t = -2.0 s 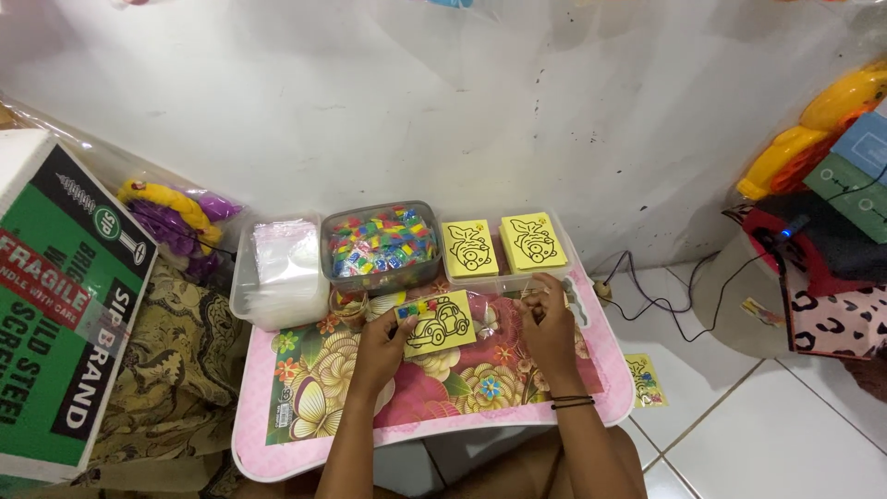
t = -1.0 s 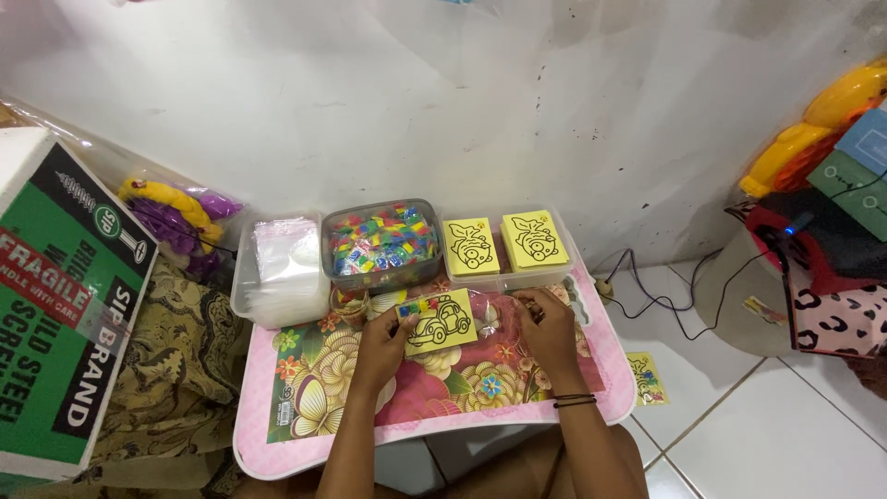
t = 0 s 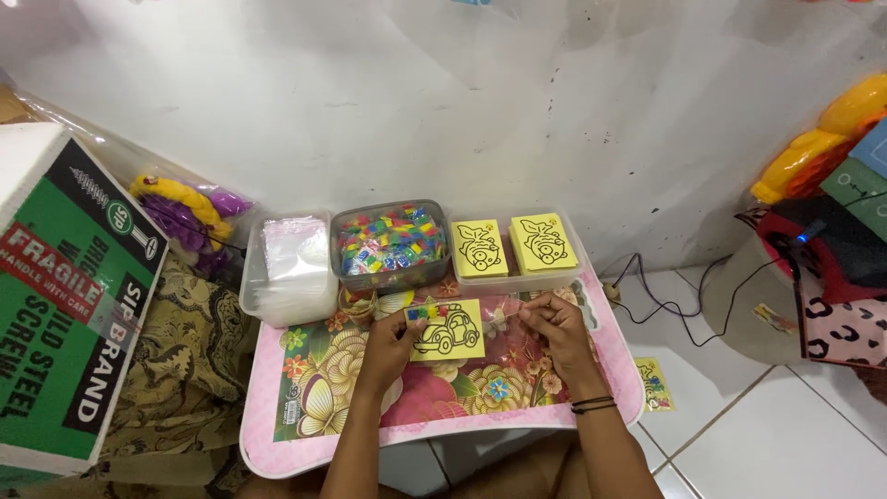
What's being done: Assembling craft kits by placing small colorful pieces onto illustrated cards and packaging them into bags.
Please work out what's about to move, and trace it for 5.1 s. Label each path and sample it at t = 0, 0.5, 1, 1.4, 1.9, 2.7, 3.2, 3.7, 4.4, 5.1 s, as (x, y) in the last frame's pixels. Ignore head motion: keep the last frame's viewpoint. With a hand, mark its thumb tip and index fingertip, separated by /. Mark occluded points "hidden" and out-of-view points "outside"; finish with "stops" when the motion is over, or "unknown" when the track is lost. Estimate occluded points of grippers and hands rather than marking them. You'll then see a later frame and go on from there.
clear plastic bag: (504, 319) (490, 326) (482, 326) (493, 338) (487, 337) (489, 335) (488, 332) stops
left hand: (422, 319)/(432, 327) (424, 318)/(430, 327) (422, 317)/(427, 329) (442, 332)/(437, 343) (438, 335)/(439, 325) stops
right hand: (525, 311)/(527, 309) (495, 313)/(496, 306) (479, 313)/(483, 308) (477, 318)/(481, 315) (480, 323)/(482, 317) (477, 332)/(477, 324) (480, 322)/(480, 318) (476, 322)/(476, 322) (475, 326)/(475, 331) (474, 332)/(471, 336)

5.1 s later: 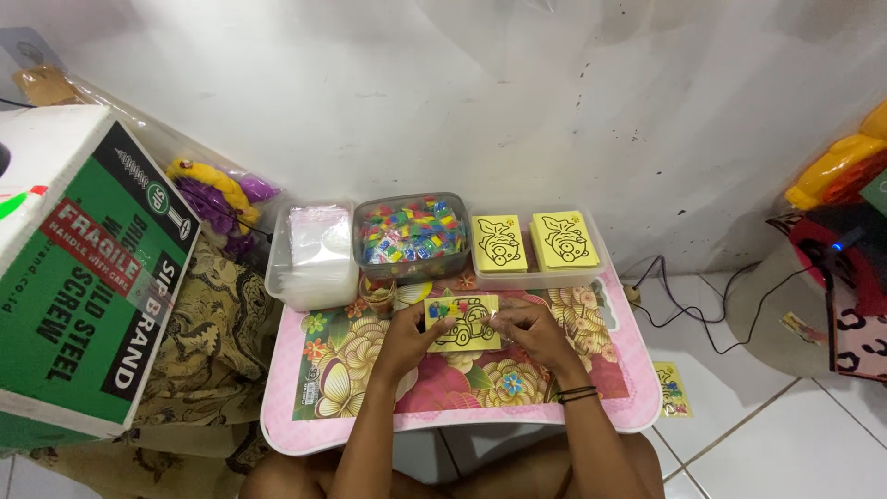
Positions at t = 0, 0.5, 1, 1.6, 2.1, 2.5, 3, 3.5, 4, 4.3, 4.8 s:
yellow card with car drawing: (463, 323) (465, 324) (465, 326) (464, 322) (459, 311) (487, 330) (475, 320) stops
small packet of colorful pieces: (443, 312) (444, 312) (445, 315) (446, 311) (443, 305) (487, 345) (481, 331) stops
clear plastic bag: (499, 324) (498, 325) (487, 325) (491, 315) (485, 304) (491, 320) (475, 314) stops
right hand: (491, 325)/(487, 328) (498, 321)/(488, 317) (502, 309)/(471, 313) (551, 283)/(526, 294) (497, 324)/(522, 270) (512, 299)/(537, 262) (507, 319)/(517, 267) (504, 328)/(513, 269) (499, 327)/(509, 271) (497, 328)/(505, 274) (493, 328)/(500, 274)

